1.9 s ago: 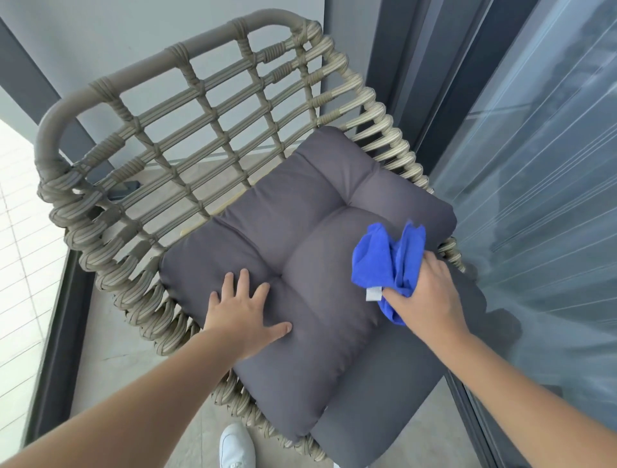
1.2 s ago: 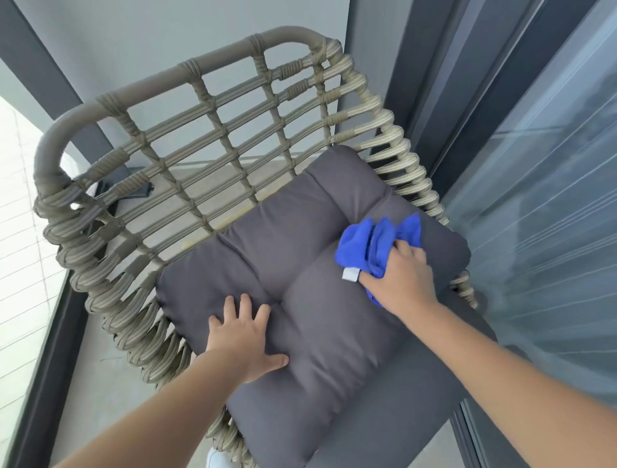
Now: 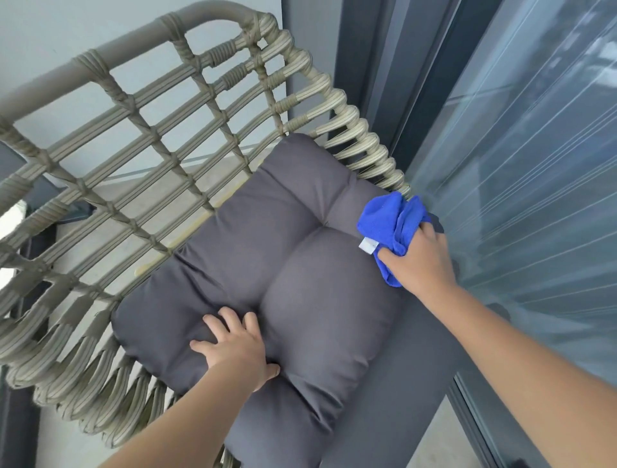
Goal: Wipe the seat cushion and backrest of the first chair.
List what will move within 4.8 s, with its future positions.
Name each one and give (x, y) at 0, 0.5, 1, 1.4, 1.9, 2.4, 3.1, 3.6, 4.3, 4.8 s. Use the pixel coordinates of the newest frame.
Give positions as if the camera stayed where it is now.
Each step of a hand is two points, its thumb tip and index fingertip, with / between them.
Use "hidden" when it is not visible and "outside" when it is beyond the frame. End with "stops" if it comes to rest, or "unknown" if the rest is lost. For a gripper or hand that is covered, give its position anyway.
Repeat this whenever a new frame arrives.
blue cleaning cloth: (390, 227) (348, 264) (404, 215) (374, 238) (331, 295) (401, 226) (385, 243) (428, 229) (371, 312) (332, 357)
left hand: (277, 363)/(242, 318) (279, 364)/(243, 317) (280, 358)/(243, 314) (280, 358)/(243, 312) (279, 359)/(239, 315) (280, 358)/(241, 312) (281, 360)/(241, 314) (281, 359)/(241, 312) (279, 359)/(241, 314) (211, 306)/(227, 317)
right hand: (381, 250)/(397, 226) (340, 293)/(356, 264) (394, 230)/(408, 221) (363, 266)/(379, 238) (349, 324)/(349, 295) (388, 248)/(402, 234) (390, 269)/(400, 253) (414, 242)/(418, 249) (358, 336)/(373, 325) (321, 367)/(328, 385)

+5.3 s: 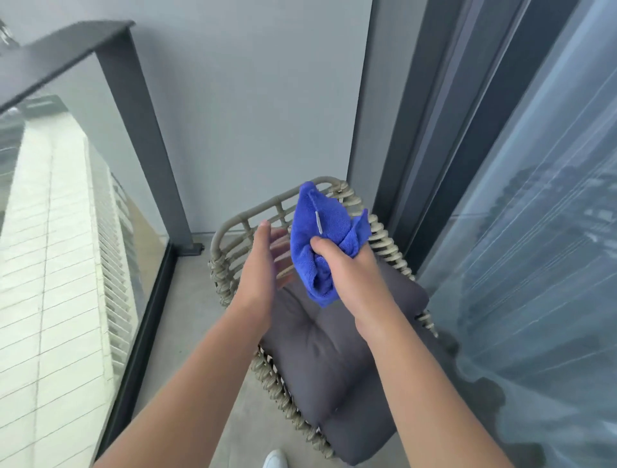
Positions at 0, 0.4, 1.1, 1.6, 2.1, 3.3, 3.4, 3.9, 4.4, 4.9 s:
blue cleaning cloth: (324, 236) (335, 238) (337, 217) (296, 202) (304, 230) (420, 306) (440, 325) (524, 402) outside outside
gray tufted cushion: (333, 333) (333, 333) (333, 333) (333, 333) (335, 306) (339, 304) (346, 308) (411, 345) (416, 417) outside
left hand: (268, 223)/(296, 232) (267, 218)/(293, 225) (275, 200)/(298, 214) (286, 235)/(288, 250) (278, 283)/(269, 282) (335, 293)/(315, 295) (340, 295)/(319, 297) (398, 311)/(384, 305) (427, 382)/(408, 363) outside
right hand: (314, 243)/(318, 251) (321, 240)/(321, 244) (329, 217)/(330, 228) (291, 206)/(294, 209) (300, 233)/(304, 238) (415, 305)/(422, 321) (432, 325)/(441, 345) (516, 391)/(510, 407) outside outside

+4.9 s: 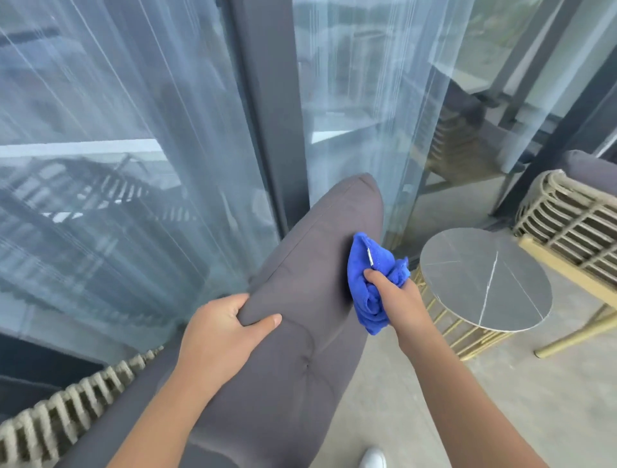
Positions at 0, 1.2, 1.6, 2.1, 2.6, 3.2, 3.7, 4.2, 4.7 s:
blue cleaning cloth: (373, 277) (548, 225) (551, 231) (540, 241) (537, 222) (534, 138) (381, 135) (289, 145) (186, 231)
gray tufted cushion: (294, 333) (498, 229) (508, 241) (498, 262) (502, 263) (502, 263) (502, 263) (502, 263) hidden
left hand: (281, 313)/(262, 324) (488, 200)/(486, 201) (489, 227)/(483, 235) (468, 267)/(455, 277) (474, 229)/(479, 236) (491, 141)/(508, 146) (361, 120)/(380, 131) (257, 132)/(282, 142) (141, 219)/(183, 216)
right hand: (367, 275)/(370, 287) (541, 228)/(545, 238) (545, 234)/(551, 241) (535, 242)/(539, 247) (532, 226)/(536, 234) (526, 138)/(525, 154) (376, 136)/(374, 154) (279, 146)/(276, 152) (177, 240)/(185, 253)

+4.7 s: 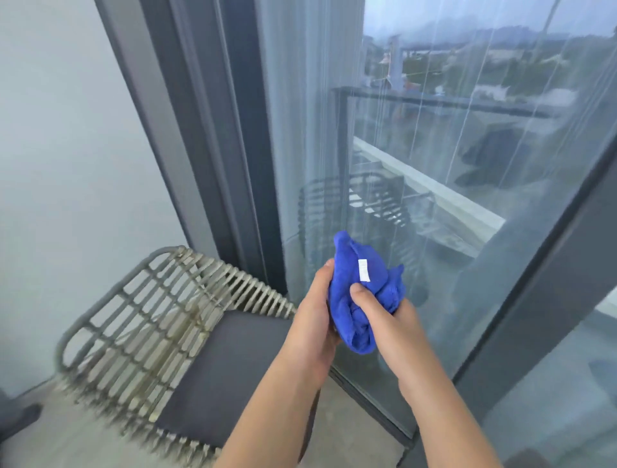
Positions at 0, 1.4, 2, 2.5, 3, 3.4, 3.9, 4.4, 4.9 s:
blue cleaning cloth: (362, 287) (112, 321) (189, 281) (184, 322) (185, 367) (159, 390) (154, 408) (182, 365) (205, 327)
left hand: (346, 259)/(369, 278) (75, 312)/(126, 302) (157, 283)/(173, 287) (151, 365)/(154, 376) (144, 399)/(142, 415) (142, 410)/(140, 421) stops
right hand: (353, 287)/(349, 297) (99, 332)/(101, 319) (182, 287)/(185, 280) (180, 328)/(181, 321) (188, 374)/(186, 367) (173, 389)/(162, 382) (164, 423)/(155, 409) (193, 371)/(183, 359) (212, 335)/(208, 322)

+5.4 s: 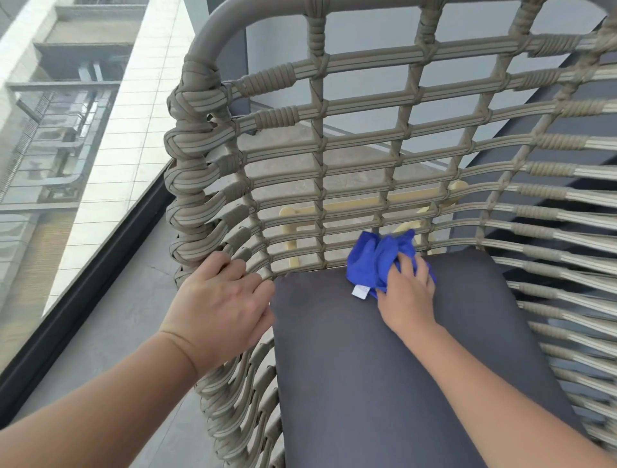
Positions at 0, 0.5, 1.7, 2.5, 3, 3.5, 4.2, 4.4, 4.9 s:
blue cleaning cloth: (381, 260) (293, 277) (345, 265) (303, 348) (443, 285) (490, 281) (348, 295) (297, 309) (292, 346)
left hand: (263, 285)/(245, 300) (263, 284)/(242, 299) (281, 349)/(249, 356) (267, 349)/(242, 354) (270, 349)/(247, 353) (271, 350)/(246, 353) (270, 349)/(247, 354) (270, 347)/(246, 352) (270, 343)/(243, 349)
right hand: (375, 290)/(385, 255) (285, 341)/(285, 300) (352, 290)/(354, 256) (309, 406)/(318, 361) (436, 309)/(456, 291) (475, 300)/(506, 287) (336, 331)/(356, 292) (286, 367)/(297, 316) (291, 397)/(297, 349)

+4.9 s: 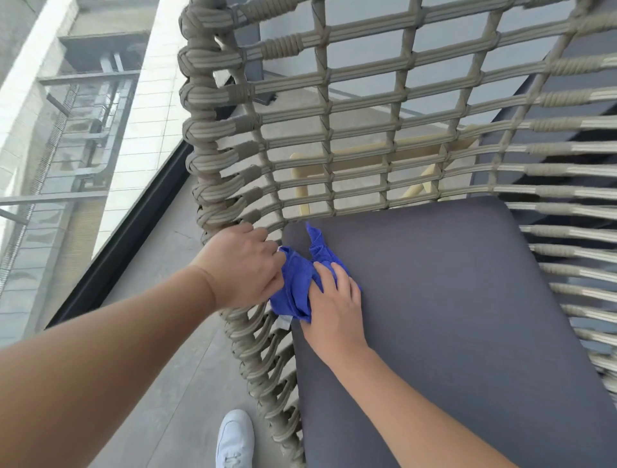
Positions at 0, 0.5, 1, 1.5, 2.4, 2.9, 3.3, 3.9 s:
blue cleaning cloth: (303, 281) (314, 344) (327, 389) (314, 270) (319, 386) (363, 430) (387, 368) (345, 323)
left hand: (281, 265)/(256, 270) (288, 288)/(261, 287) (286, 324)/(261, 330) (284, 326)/(262, 333) (287, 322)/(262, 328) stops
right hand: (302, 325)/(308, 283) (311, 388)/(324, 344) (334, 428)/(334, 390) (298, 293)/(316, 258) (308, 423)/(328, 368) outside/(379, 406) (367, 398)/(400, 358) (345, 356)/(356, 310)

